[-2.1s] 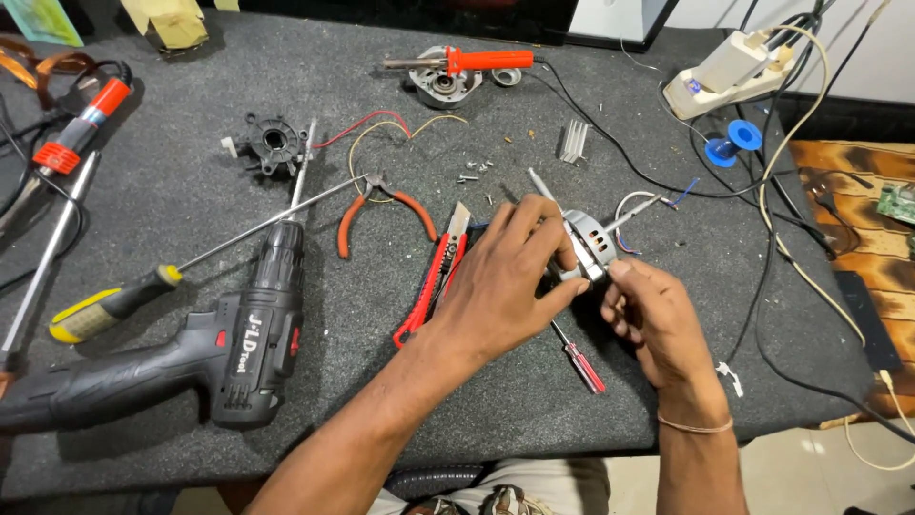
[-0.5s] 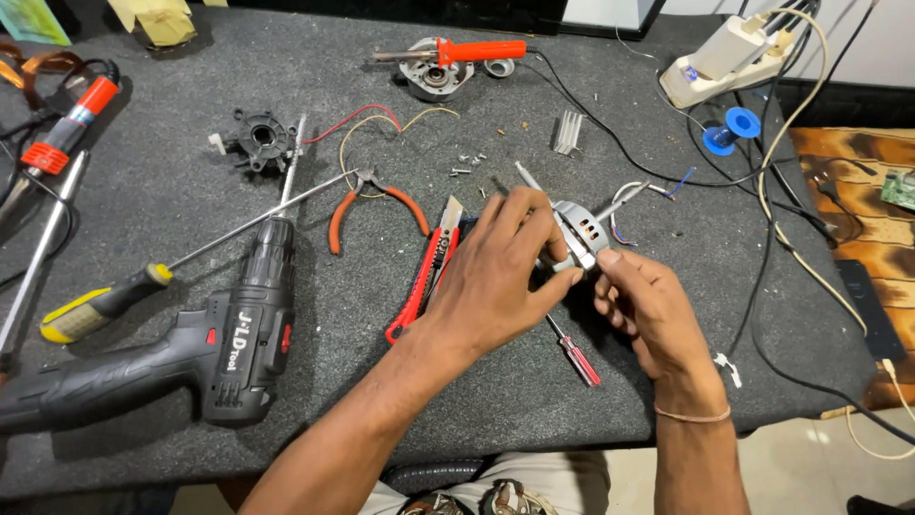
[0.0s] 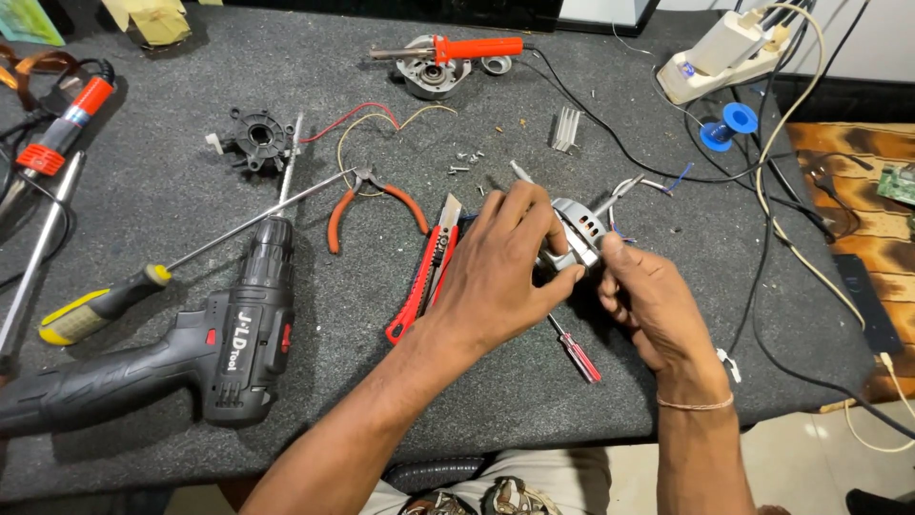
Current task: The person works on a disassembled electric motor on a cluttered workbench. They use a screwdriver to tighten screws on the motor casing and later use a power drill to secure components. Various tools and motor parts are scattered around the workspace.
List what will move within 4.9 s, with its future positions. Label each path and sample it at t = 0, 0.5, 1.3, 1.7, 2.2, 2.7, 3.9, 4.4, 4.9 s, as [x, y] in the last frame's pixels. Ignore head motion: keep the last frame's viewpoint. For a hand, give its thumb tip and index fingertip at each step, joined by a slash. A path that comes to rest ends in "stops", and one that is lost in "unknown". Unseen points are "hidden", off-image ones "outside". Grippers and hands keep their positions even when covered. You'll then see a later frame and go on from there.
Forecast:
right hand: [608, 240]/[608, 280] [612, 239]/[608, 289] [614, 244]/[606, 273] [605, 248]/[602, 270] [605, 243]/[602, 269] [601, 250]/[600, 274] [612, 262]/[604, 245] stops

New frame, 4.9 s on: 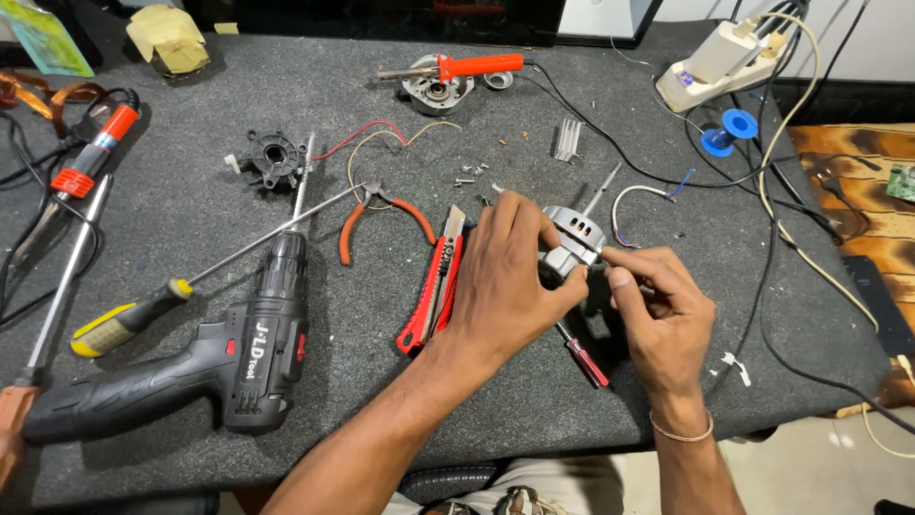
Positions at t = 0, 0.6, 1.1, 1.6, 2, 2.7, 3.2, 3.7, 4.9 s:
left hand: [575, 272]/[548, 245] [579, 267]/[572, 221] [576, 265]/[585, 234] [576, 267]/[588, 244] [576, 267]/[588, 247] [578, 267]/[590, 247] [571, 276]/[592, 264] stops
right hand: [615, 264]/[610, 247] [605, 270]/[610, 241] [610, 267]/[611, 245] [603, 267]/[610, 245] [593, 273]/[608, 244] [608, 268]/[609, 249] [604, 273]/[609, 253] [608, 261]/[618, 260] [607, 275]/[615, 266]

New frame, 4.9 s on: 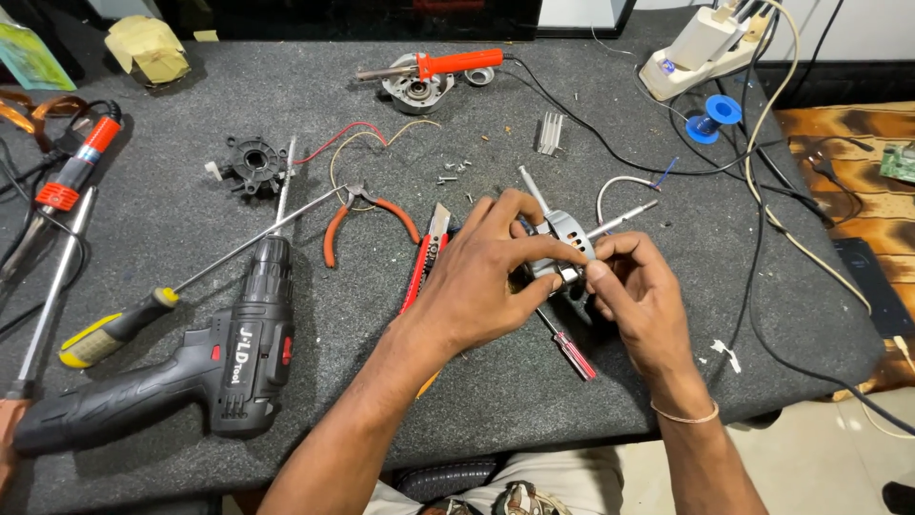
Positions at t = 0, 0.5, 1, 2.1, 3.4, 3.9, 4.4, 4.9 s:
silver electric motor: [559, 249] [558, 248] [558, 247] [554, 250] [576, 244] [585, 243] [579, 245] [575, 243]
long screwdriver with yellow and black handle: [167, 298] [167, 298] [167, 298] [167, 298] [169, 286] [396, 421] [461, 425] [470, 431]
black plastic gear housing: [253, 166] [253, 166] [253, 166] [253, 166] [253, 166] [225, 166] [230, 160] [230, 160]
left hand: [555, 281]/[574, 261] [555, 280]/[574, 259] [557, 278]/[575, 254] [426, 314]/[410, 271] [179, 294]/[159, 284] [392, 430]/[401, 402] [459, 429]/[472, 407] [471, 439]/[478, 408]
right hand: [588, 267]/[597, 257] [586, 265]/[595, 258] [600, 250]/[596, 255] [547, 290]/[585, 232] [584, 265]/[607, 215] [591, 265]/[619, 212] [581, 273]/[612, 210] [568, 281]/[608, 212]

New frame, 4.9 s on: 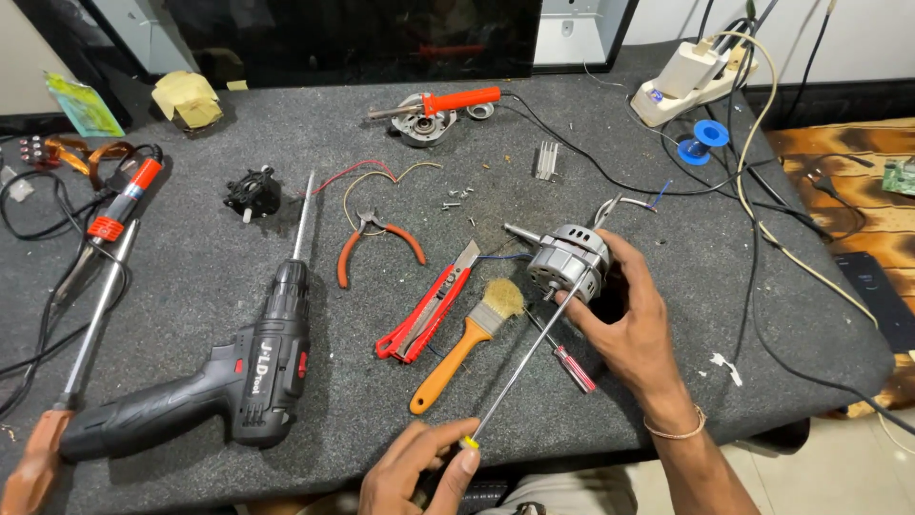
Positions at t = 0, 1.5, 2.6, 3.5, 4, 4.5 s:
long screwdriver with yellow and black handle: [470, 443] [483, 471] [488, 472] [484, 466] [489, 461] [483, 466]
left hand: [471, 450]/[478, 422] [477, 490]/[500, 450] [478, 506]/[488, 459] [468, 486]/[488, 441] [489, 482]/[490, 441] [471, 495]/[469, 443]
right hand: [562, 300]/[597, 234] [558, 311]/[579, 249] [566, 310]/[592, 254] stops

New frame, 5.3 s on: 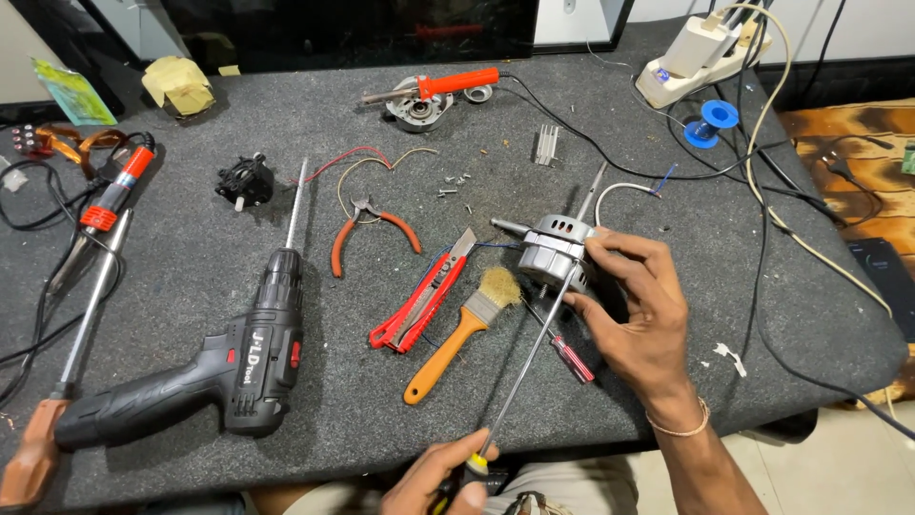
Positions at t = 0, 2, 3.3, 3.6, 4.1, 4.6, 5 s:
long screwdriver with yellow and black handle: [479, 461] [495, 473] [480, 454] [479, 460] [491, 463] [484, 458] [490, 455]
left hand: [477, 481]/[488, 434] [483, 454]/[525, 450] [486, 462]/[487, 423] [472, 477]/[486, 425] [491, 489]/[496, 437] [489, 471]/[491, 431] [485, 489]/[478, 428]

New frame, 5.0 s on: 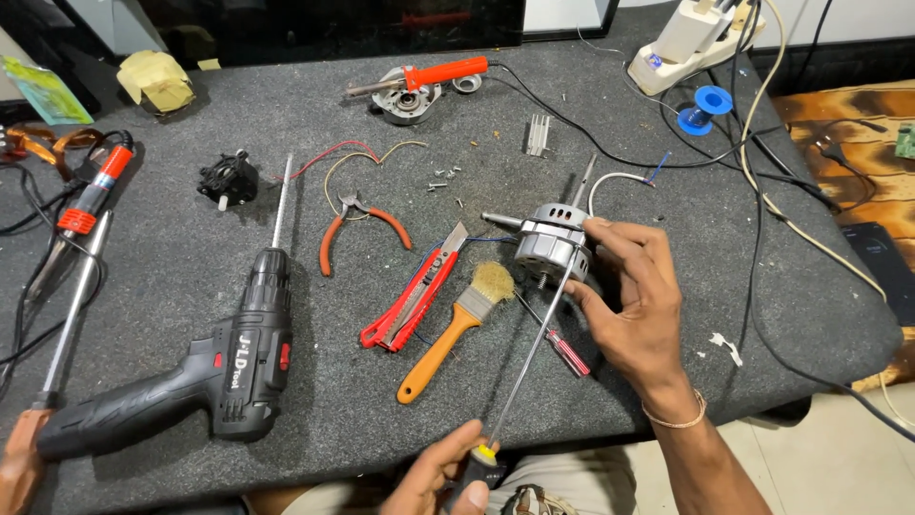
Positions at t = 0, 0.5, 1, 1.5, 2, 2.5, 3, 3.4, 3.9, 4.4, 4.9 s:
long screwdriver with yellow and black handle: [486, 452] [491, 454] [479, 452] [480, 450] [488, 455] [475, 448] [476, 450] [465, 447] [463, 448] [471, 449] [464, 436]
left hand: [482, 487]/[473, 425] [487, 467]/[497, 431] [480, 459]/[487, 424] [473, 471]/[482, 422] [469, 460]/[507, 437] [482, 451]/[489, 413] [472, 478]/[476, 414] [466, 455]/[474, 426] [448, 474]/[435, 414] [468, 477]/[473, 425] [467, 460]/[471, 432]

